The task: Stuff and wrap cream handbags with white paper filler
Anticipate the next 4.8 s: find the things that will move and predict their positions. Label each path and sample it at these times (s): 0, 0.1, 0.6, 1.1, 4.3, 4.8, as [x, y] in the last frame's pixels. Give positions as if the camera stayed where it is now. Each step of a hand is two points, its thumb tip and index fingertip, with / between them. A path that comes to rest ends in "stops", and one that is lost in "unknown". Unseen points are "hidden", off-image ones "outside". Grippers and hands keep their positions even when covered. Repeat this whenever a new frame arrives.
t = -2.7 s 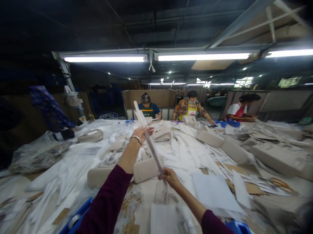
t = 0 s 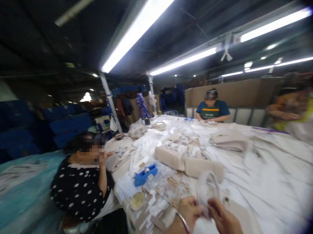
cream strap in clear sleeve: [207, 190] [209, 188] [221, 188] [225, 189] hidden [218, 205]
left hand: [204, 205]/[205, 202] [210, 208]/[209, 204] [226, 216]/[222, 206] [224, 194]/[232, 198] unknown
right hand: [206, 206]/[208, 209] [213, 207]/[215, 213] [222, 207]/[221, 210] [227, 215]/[223, 213] unknown

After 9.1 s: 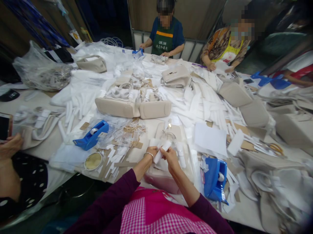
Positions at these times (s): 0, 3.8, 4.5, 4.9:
cream strap in clear sleeve: [168, 140] [155, 148] hidden hidden
brown cardboard strip: hidden [118, 175] [130, 151] [164, 142]
left hand: [161, 144]/[162, 146] [150, 157]/[152, 154] unknown
right hand: [161, 148]/[163, 150] [122, 161]/[124, 161] [137, 151]/[136, 150] [168, 146]/[170, 149]

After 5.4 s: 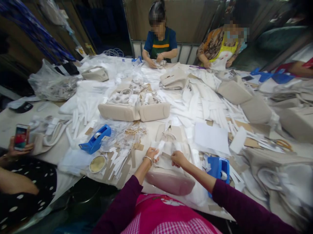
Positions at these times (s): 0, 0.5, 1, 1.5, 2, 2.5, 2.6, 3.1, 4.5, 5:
cream strap in clear sleeve: [165, 140] [166, 140] [166, 139] [165, 138] [164, 139] [163, 140] [163, 140] [163, 140] hidden [174, 140]
brown cardboard strip: [167, 155] [164, 155] [164, 152] [159, 147] hidden hidden hidden hidden hidden hidden
right hand: [172, 160]/[172, 161] [162, 152]/[164, 154] [165, 156]/[164, 152] [162, 147]/[160, 149] [162, 148]/[159, 147] [159, 149]/[156, 148] [160, 149]/[156, 148] [158, 148]/[158, 150] [240, 196]/[238, 195] [238, 205]/[238, 204]

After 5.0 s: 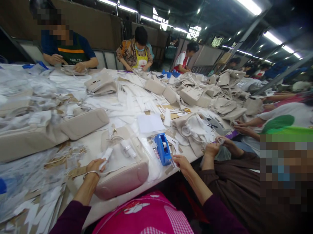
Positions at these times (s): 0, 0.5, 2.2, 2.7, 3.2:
cream strap in clear sleeve: [113, 142] [111, 144] [106, 147] stops
thin white paper strip: [173, 162] [172, 168] hidden [103, 160] [103, 160]
right hand: [173, 159]/[173, 158] [169, 171]/[173, 174] unknown

